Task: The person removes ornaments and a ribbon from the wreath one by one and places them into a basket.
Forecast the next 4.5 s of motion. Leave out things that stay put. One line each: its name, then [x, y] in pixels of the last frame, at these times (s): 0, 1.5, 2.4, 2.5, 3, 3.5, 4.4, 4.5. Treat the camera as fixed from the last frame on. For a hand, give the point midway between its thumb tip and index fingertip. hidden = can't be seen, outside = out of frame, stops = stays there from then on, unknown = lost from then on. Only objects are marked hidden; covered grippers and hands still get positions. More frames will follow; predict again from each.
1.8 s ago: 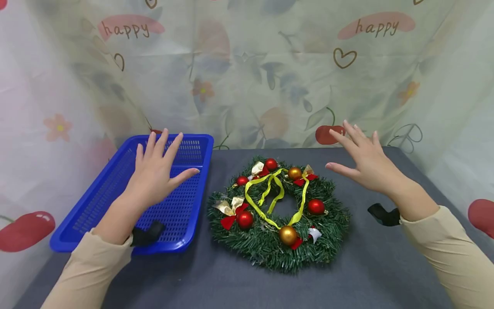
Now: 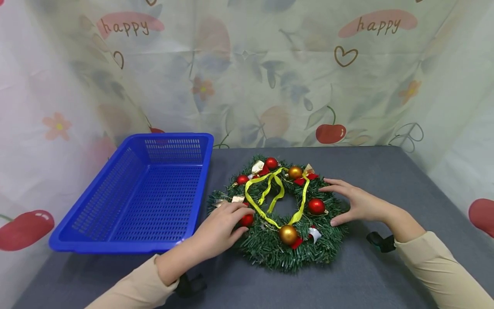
red ball ornament: [246, 220] [231, 214] [218, 197] [216, 195] [206, 178] [190, 162] [174, 158] [174, 158]
left hand: [252, 218] [237, 212] [224, 197] [223, 194] [212, 178] [195, 163] [180, 158] [180, 158]

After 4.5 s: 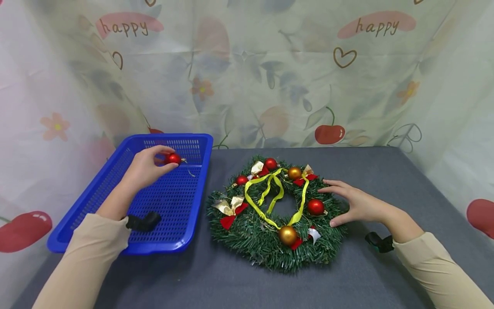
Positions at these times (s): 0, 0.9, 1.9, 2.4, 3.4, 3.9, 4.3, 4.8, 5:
red ball ornament: [173, 159] [171, 169] [147, 196] stops
left hand: [179, 159] [177, 168] [194, 166] [232, 195] [277, 232] [285, 232] [291, 235] [288, 233] [283, 233]

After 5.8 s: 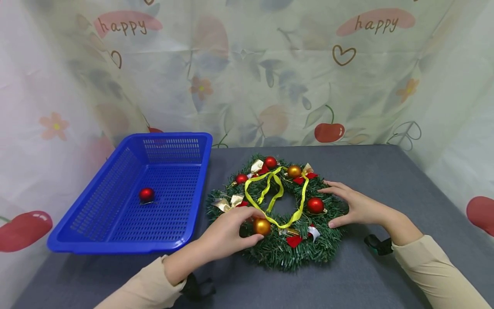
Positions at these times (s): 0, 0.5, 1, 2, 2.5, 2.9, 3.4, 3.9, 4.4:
gold ball ornament: [262, 227] [253, 222] [246, 212] [216, 168] [192, 155] [178, 153] [167, 154] [176, 190] [176, 190]
left hand: [265, 225] [257, 221] [249, 213] [219, 169] [195, 155] [182, 152] [172, 154] [172, 169] [184, 164]

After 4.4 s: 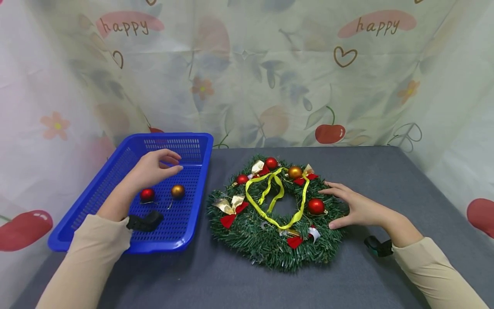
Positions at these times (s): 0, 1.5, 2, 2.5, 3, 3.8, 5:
red ball ornament: [242, 179] [242, 179] [242, 179] [244, 176] [247, 167] [251, 167] [220, 165]
left hand: [185, 164] [250, 174] [246, 177] [249, 174] [251, 165] [252, 164] [221, 163]

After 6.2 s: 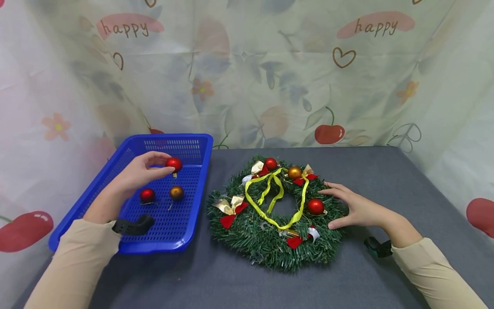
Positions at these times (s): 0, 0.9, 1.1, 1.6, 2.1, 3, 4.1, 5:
red ball ornament: [174, 165] [175, 237] stops
red ball ornament: [270, 164] [270, 164] [270, 164] [270, 164] [270, 164] [271, 164] [269, 160] [247, 159]
left hand: [176, 163] [174, 168] [185, 164] [230, 163] [262, 157] [278, 156] [272, 158] [252, 158]

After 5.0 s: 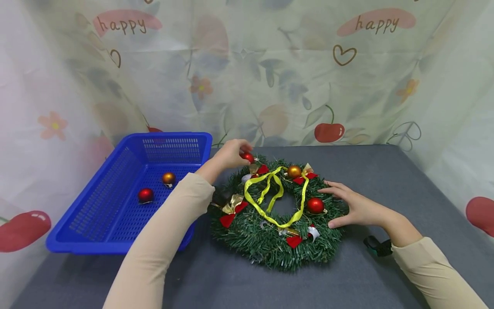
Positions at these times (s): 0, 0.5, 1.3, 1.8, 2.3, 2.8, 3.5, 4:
red ball ornament: [247, 158] [240, 158] [236, 158] [239, 165] [230, 163] [208, 156] [180, 156] [173, 162]
left hand: [252, 157] [245, 156] [240, 157] [242, 163] [234, 161] [211, 154] [184, 153] [178, 158]

